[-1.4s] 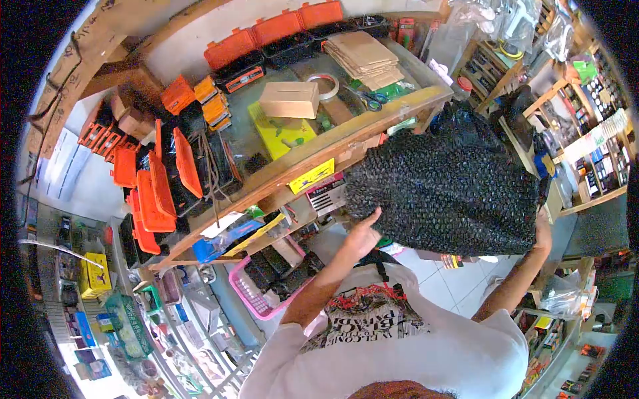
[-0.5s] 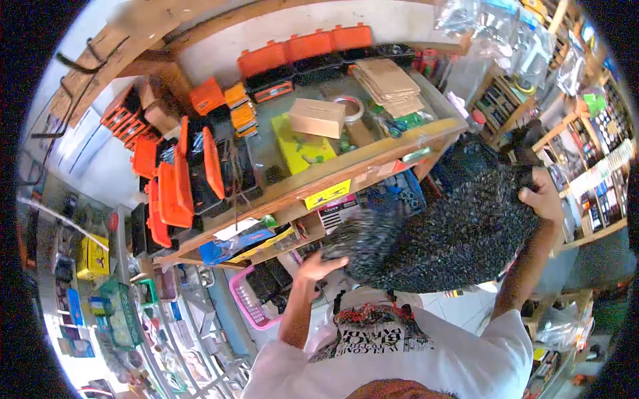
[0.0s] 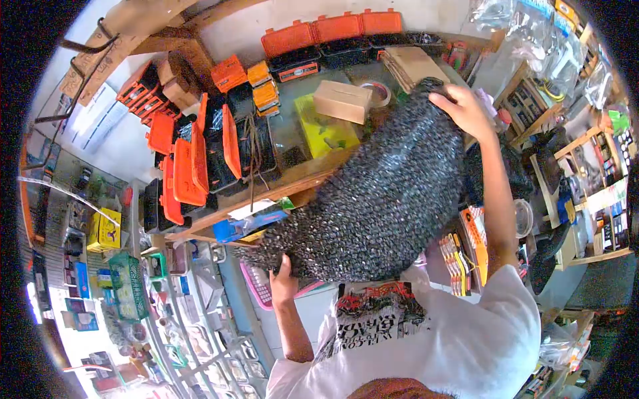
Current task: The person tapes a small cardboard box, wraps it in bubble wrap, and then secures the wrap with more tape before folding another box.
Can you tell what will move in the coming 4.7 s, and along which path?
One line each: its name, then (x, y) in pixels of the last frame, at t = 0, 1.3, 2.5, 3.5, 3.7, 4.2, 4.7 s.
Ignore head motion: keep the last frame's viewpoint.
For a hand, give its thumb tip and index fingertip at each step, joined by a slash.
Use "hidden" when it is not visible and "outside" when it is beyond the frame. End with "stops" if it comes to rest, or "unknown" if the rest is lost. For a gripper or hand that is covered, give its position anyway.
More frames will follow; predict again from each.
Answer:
black bubble wrap sheet: (384, 204) (390, 257) (418, 250) (352, 268) (343, 262) (358, 280) (388, 274)
left hand: (291, 259)/(278, 250) (319, 262)/(314, 253) (374, 283)/(342, 288) (323, 224)/(285, 215) (300, 234)/(260, 230) (327, 314)/(339, 296) (378, 305)/(381, 296)
right hand: (430, 96)/(448, 104) (444, 255)/(448, 246) (456, 223)/(459, 215) (410, 110)/(407, 110) (409, 113)/(410, 109) (406, 127)/(412, 118) (424, 120)/(429, 113)

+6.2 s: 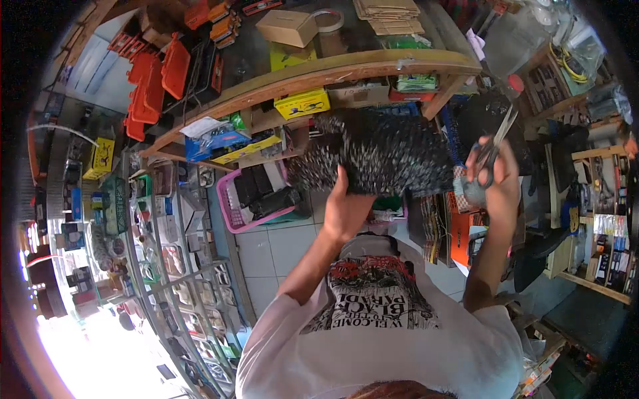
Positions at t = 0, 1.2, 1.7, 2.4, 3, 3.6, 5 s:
black bubble wrap sheet: (374, 155) (370, 167) (364, 165) (359, 161) (361, 161) (365, 164) (361, 158)
scissors: (493, 150) (414, 213) (402, 241) (382, 225) (381, 218) (381, 212) (377, 200)
left hand: (341, 165)/(369, 151) (363, 202)/(371, 202) (372, 210)/(363, 197) (374, 205)/(368, 195) (372, 201)/(371, 199) (371, 208)/(372, 206) (368, 200)/(365, 197)
right hand: (481, 170)/(480, 140) (413, 209)/(418, 206) (404, 237)/(402, 241) (380, 234)/(377, 231) (379, 226)/(376, 224) (380, 219)/(377, 220) (373, 201)/(375, 211)

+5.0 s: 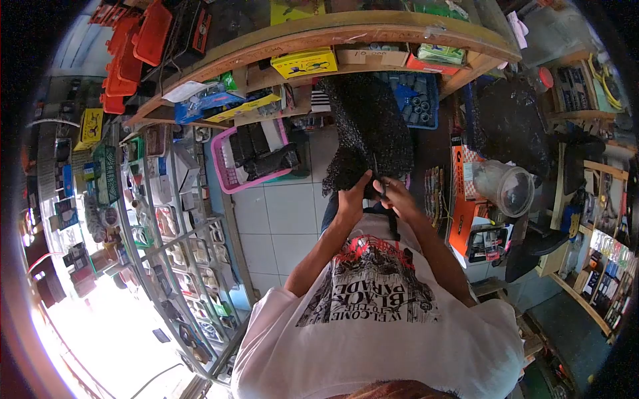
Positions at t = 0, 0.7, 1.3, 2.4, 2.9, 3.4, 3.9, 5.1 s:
black bubble wrap sheet: (367, 130) (363, 129) (363, 123) (356, 127) (353, 127) (345, 133) stops
scissors: (379, 178) (376, 173) (369, 168) (362, 163) (363, 157) (368, 158) (366, 154) (367, 144)
left hand: (370, 178)/(368, 173) (367, 180)/(366, 174) (359, 181)/(360, 155) (353, 174)/(356, 168) (345, 172)/(340, 163) (339, 180)/(345, 176) (345, 182)/(346, 178) (352, 189)/(355, 189)
right hand: (376, 181)/(377, 191) (372, 172)/(375, 185) (366, 177)/(369, 184) (363, 164)/(368, 178) (361, 162)/(363, 172) (370, 155)/(366, 173) (367, 155)/(363, 165) (372, 154)/(366, 153)

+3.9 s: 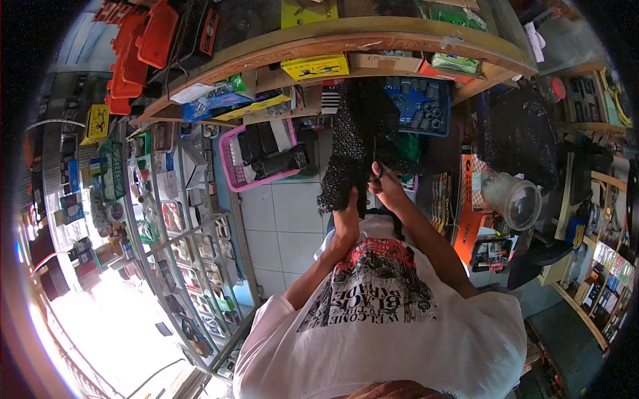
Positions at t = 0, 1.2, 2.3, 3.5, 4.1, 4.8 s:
scissors: (375, 162) (377, 151) (381, 142) (387, 132) (395, 124) (399, 117)
left hand: (354, 189)/(355, 185) (360, 196)/(363, 196) (359, 206)/(361, 208) (355, 207)/(353, 204) (353, 206)/(351, 203) (352, 205)/(350, 197)
right hand: (377, 163)/(372, 172) (381, 162)/(376, 159) (381, 149)/(377, 147) (391, 136)/(385, 139) (396, 128)/(391, 131) (397, 120)/(391, 119)

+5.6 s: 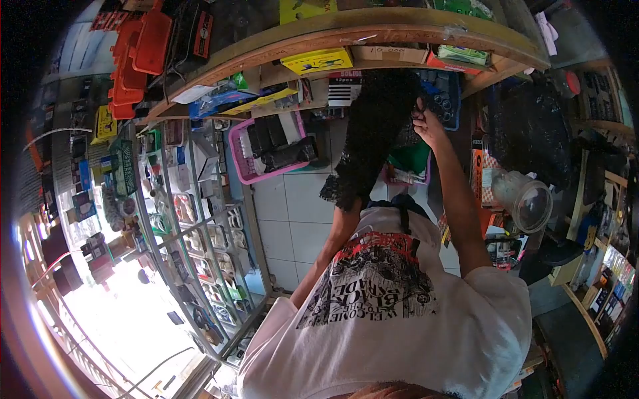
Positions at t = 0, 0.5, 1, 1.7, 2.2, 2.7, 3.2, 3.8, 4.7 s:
black bubble wrap sheet: (371, 138) (369, 137) (354, 153) (328, 183) (368, 165) hidden hidden hidden hidden
black bubble wrap strip: hidden hidden hidden (406, 99) (412, 115) (411, 173) (402, 198) (388, 211) (411, 230)
scissors: (417, 102) (420, 94) (420, 84) (429, 95) (441, 102) (507, 130) (505, 23) (486, 15) outside
left hand: (358, 198)/(356, 192) (352, 200)/(350, 191) (334, 213)/(331, 204) (291, 206)/(289, 192) (427, 137)/(412, 126) (392, 198)/(383, 189) (388, 204)/(377, 195) (383, 221)/(369, 211) (401, 236)/(407, 213)
right hand: (422, 104)/(416, 100) (425, 94)/(417, 91) (417, 83)/(416, 84) (420, 100)/(422, 96) (440, 100)/(437, 95) (497, 135)/(511, 146) (502, 27)/(517, 30) (490, 14)/(504, 9) (430, 222)/(433, 195)

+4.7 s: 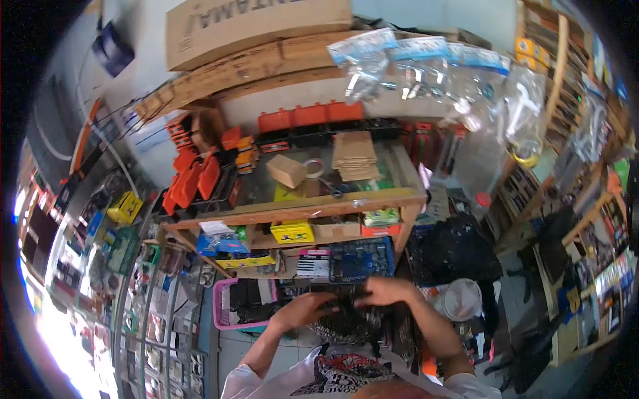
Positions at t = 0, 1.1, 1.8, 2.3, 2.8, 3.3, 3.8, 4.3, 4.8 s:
black bubble wrap strip: (344, 317) (333, 259) (253, 204) (277, 162) (273, 178) (270, 156) (267, 158) (257, 158) (259, 153)
small cardboard box: (287, 170) (287, 170) (287, 170) (287, 170) (287, 170) (287, 170) (287, 170) (281, 169) (311, 159)
left hand: (334, 312)/(337, 300) (336, 219)/(337, 201) (238, 112)/(232, 108) (267, 95)/(262, 84) (271, 154)/(272, 135) (260, 200)/(256, 175) (242, 164)/(246, 176) (228, 153)/(232, 166) (229, 159)/(232, 166)
right hand: (355, 306)/(358, 296) (375, 274)/(353, 248) (284, 253)/(282, 247) (282, 205)/(284, 205) (287, 200)/(289, 197) (275, 178)/(276, 181) (299, 183)/(308, 165) (285, 178)/(286, 161) (328, 156)/(324, 161)

